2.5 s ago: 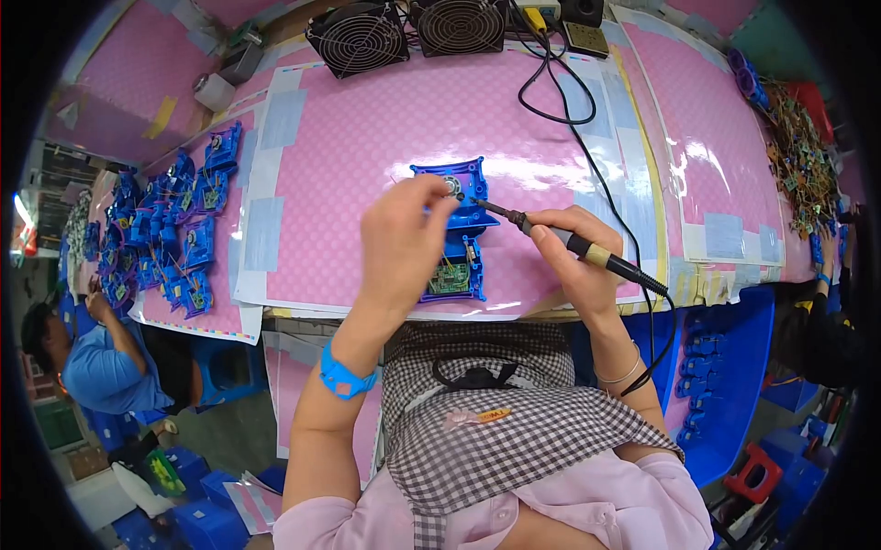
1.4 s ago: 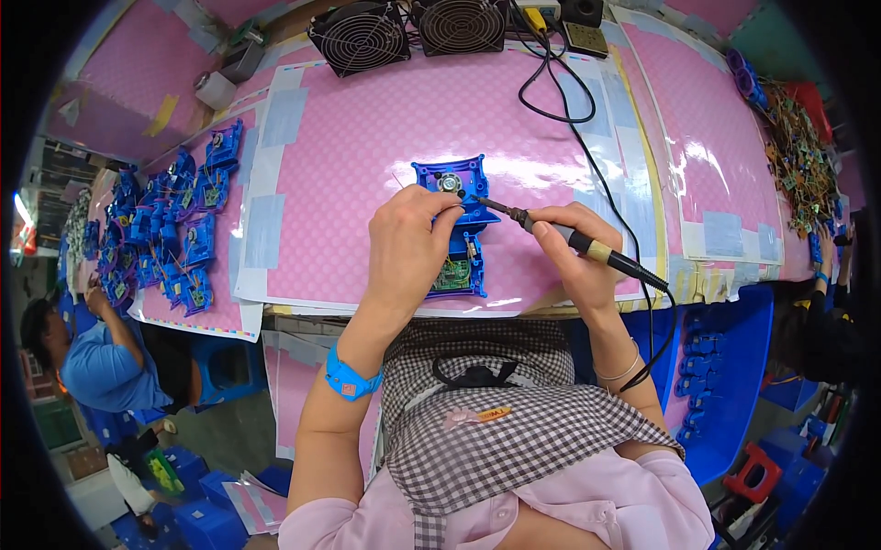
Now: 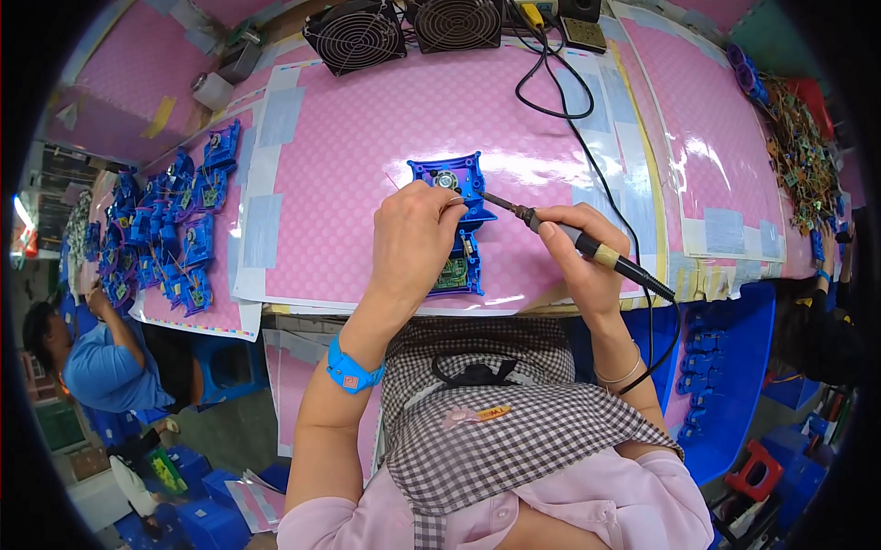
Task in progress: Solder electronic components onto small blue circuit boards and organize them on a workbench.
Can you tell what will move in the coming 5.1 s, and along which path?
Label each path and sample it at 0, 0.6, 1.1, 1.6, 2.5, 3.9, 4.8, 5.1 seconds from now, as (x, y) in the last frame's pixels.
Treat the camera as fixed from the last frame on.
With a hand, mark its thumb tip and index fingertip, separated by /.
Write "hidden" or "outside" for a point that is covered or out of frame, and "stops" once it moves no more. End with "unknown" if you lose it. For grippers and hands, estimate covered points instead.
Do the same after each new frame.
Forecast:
soldering iron: (578, 239) (572, 240) (574, 238) (570, 242) (562, 239) (664, 212) (718, 217) (756, 248)
blue plastic housing with circuit board: (454, 224) (454, 224) (453, 225) (454, 224) (451, 224) (447, 231) (237, 128) (240, 135)
left hand: (460, 208)/(454, 201) (457, 208)/(451, 201) (457, 208)/(450, 201) (457, 208)/(450, 201) (431, 206)/(430, 197) (434, 210)/(431, 200) (273, 132)/(259, 131) (267, 195)/(260, 193)
right hand: (544, 228)/(544, 214) (540, 227)/(538, 213) (541, 226)/(540, 213) (537, 228)/(535, 212) (527, 227)/(524, 211) (665, 204)/(658, 182) (728, 241)/(726, 214) (765, 221)/(765, 213)

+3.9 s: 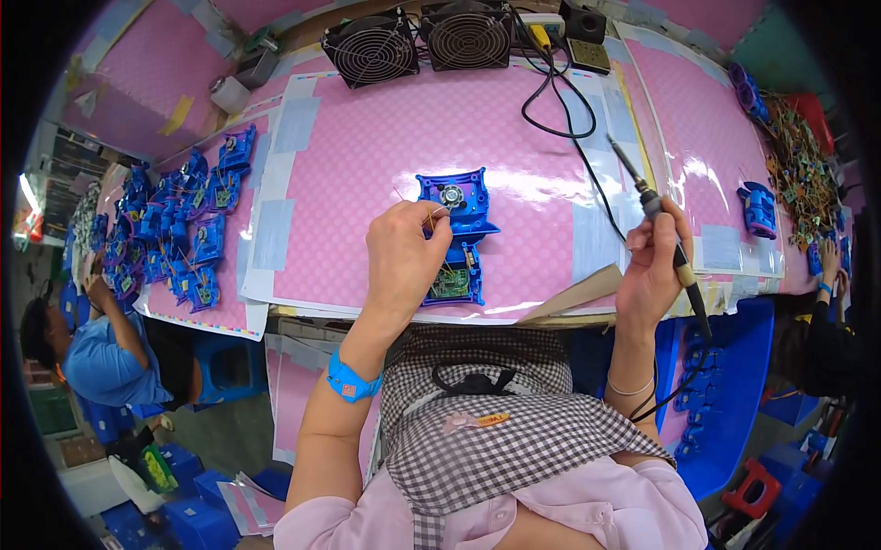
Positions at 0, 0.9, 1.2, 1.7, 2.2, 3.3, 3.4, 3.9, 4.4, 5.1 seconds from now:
soldering iron: (661, 227) (713, 232) (752, 263) (752, 214) (568, 184) (583, 238) (600, 250) (560, 251) (548, 263) (576, 243)
blue plastic housing with circuit board: (456, 236) (258, 129) stops
blue plastic housing with circuit board: (757, 209) (757, 209) (757, 209) (740, 185) (490, 193) (457, 232) stops
left hand: (443, 219)/(441, 210) (290, 137)/(278, 134) (282, 197)/(275, 194) (209, 280)/(244, 309) (470, 236)/(452, 246) (383, 236)/(384, 243) (379, 224)/(392, 208) (435, 214)/(437, 206) (435, 211)/(439, 203) (463, 214)/(461, 203)
right hand: (662, 219)/(657, 198) (723, 254)/(722, 229) (761, 236)/(762, 228) (729, 202)/(752, 206) (523, 187)/(552, 179) (546, 243)/(557, 237) (588, 245)/(574, 215) (530, 243)/(525, 224) (520, 257)/(519, 235) (545, 233)/(542, 218)

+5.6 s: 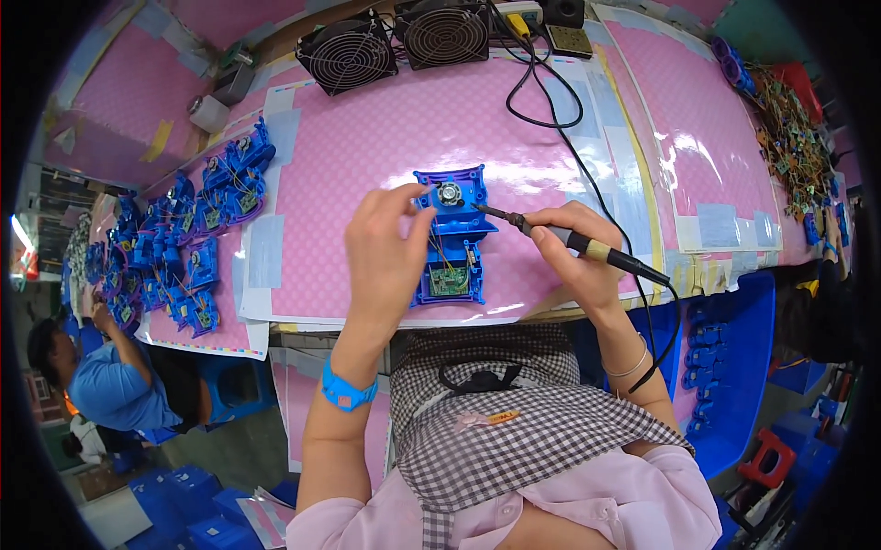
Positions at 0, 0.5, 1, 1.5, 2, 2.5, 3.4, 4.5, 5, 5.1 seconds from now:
soldering iron: (571, 239) (572, 238) (571, 237) (574, 240) (579, 239) (570, 240) (590, 237) (553, 241) (567, 241) (578, 236)
left hand: (430, 212)/(424, 196) (440, 200)/(431, 194) (456, 220)/(453, 209) stops
right hand: (538, 232)/(533, 217) (539, 230)/(534, 216) (541, 231)/(535, 216) (540, 231)/(537, 215) (546, 228)/(543, 213) (538, 231)/(535, 218) (562, 226)/(559, 208) (518, 234)/(515, 217) (536, 231)/(532, 217) (548, 226)/(543, 212)

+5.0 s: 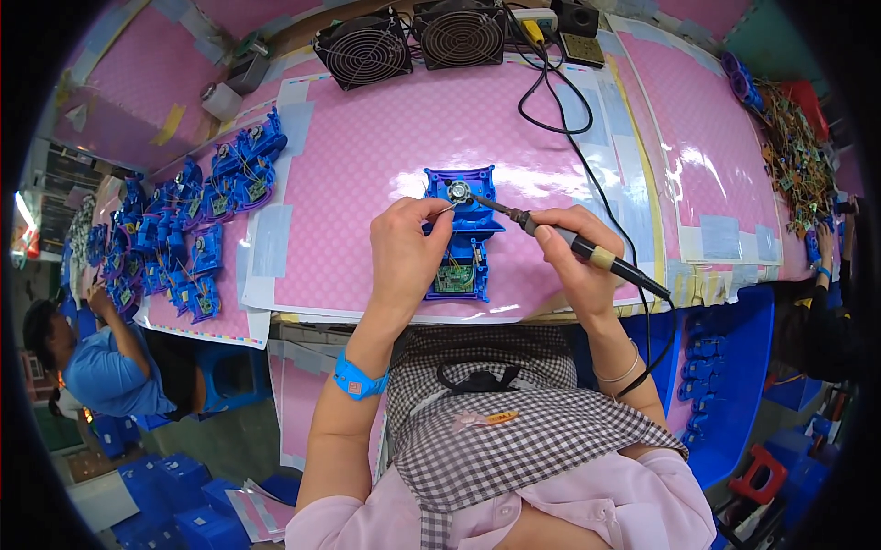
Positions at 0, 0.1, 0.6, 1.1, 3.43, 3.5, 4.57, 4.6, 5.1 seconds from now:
soldering iron: (571, 242) (582, 238) (663, 190) (736, 103) (640, 60) (601, 97) (494, 170) (491, 178) (499, 190)
blue plastic housing with circuit board: (460, 232) (461, 232) (456, 225) (434, 222) (271, 244) (265, 254) (248, 264) stops
blue plastic housing with circuit board: (747, 91) (747, 91) (747, 91) (760, 91) (598, 65) (555, 95) (454, 166) (452, 174) (443, 180)
blue plastic housing with circuit board: (734, 69) (734, 69) (734, 69) (734, 69) (585, 34) (542, 63) (547, 162) stops
left hand: (446, 214)/(445, 205) (446, 213)/(444, 205) (439, 211)/(435, 205) (435, 255)/(420, 233) (283, 260)/(277, 245) (274, 266)/(270, 251) (452, 199)/(430, 206) (446, 213)/(423, 219) (399, 335)/(384, 339)
right hand: (541, 231)/(538, 217) (553, 226)/(549, 213) (655, 168)/(651, 152) (738, 88)/(741, 85) (635, 92)/(636, 95) (606, 113)/(609, 115) (487, 186)/(491, 179) (489, 187)/(493, 180) (472, 203)/(486, 184)

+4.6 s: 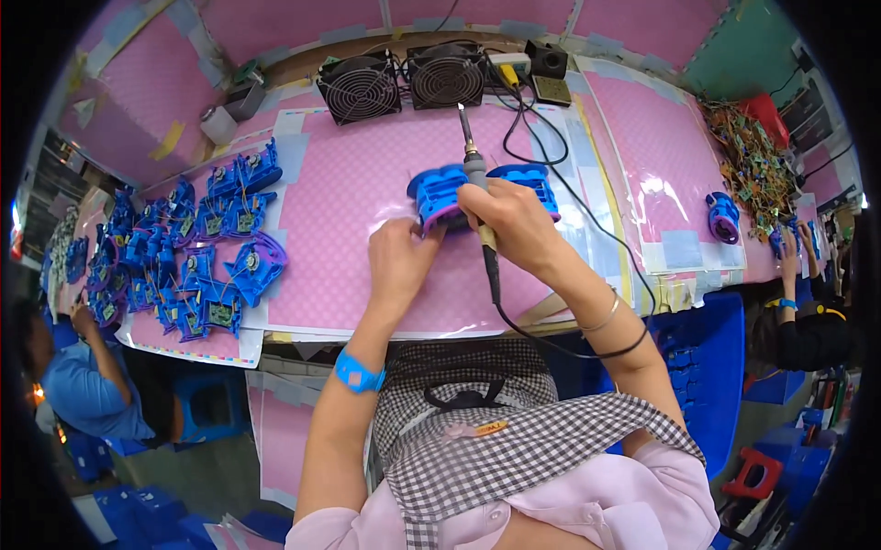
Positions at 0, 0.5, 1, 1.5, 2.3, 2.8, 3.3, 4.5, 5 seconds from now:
soldering iron: (479, 199) (487, 209) (464, 253) (533, 270) (519, 262) (531, 262) stops
blue plastic housing with circuit board: (442, 197) (435, 202) (426, 265) stops
left hand: (434, 234)/(413, 240) (392, 350)/(378, 355) (413, 322)/(395, 326) (378, 251)/(386, 242) (393, 246)/(396, 236) (403, 250)/(404, 241) (424, 242)/(425, 235) (419, 242)/(415, 235) (424, 249)/(423, 241)
right hand: (477, 208)/(481, 201) (462, 222)/(474, 204) (448, 264)/(454, 260) (517, 264)/(505, 258) (493, 255)/(483, 244) (509, 256)/(503, 243) stops

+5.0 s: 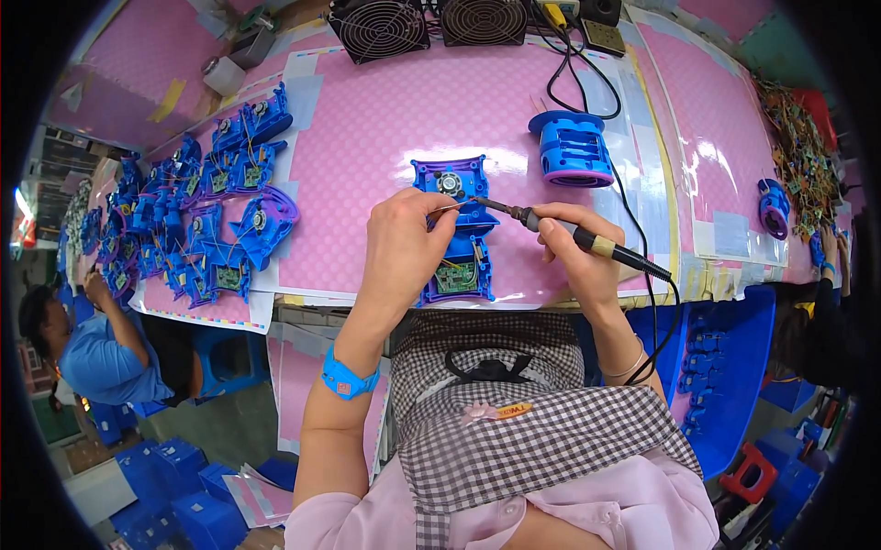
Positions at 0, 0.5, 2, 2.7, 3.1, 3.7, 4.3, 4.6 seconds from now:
soldering iron: (571, 234) (570, 235) (589, 234) (579, 244) (562, 240) (557, 237) (563, 239) (580, 231)
left hand: (450, 214)/(449, 204) (450, 213)/(449, 204) (451, 211)/(451, 202) (423, 207)/(412, 197) (433, 204)/(430, 193) stops
right hand: (543, 224)/(538, 208) (543, 226)/(537, 208) (565, 224)/(562, 206) (553, 236)/(549, 217) (533, 232)/(530, 213) (520, 226)/(518, 210) (531, 229)/(528, 212) (551, 224)/(549, 200)

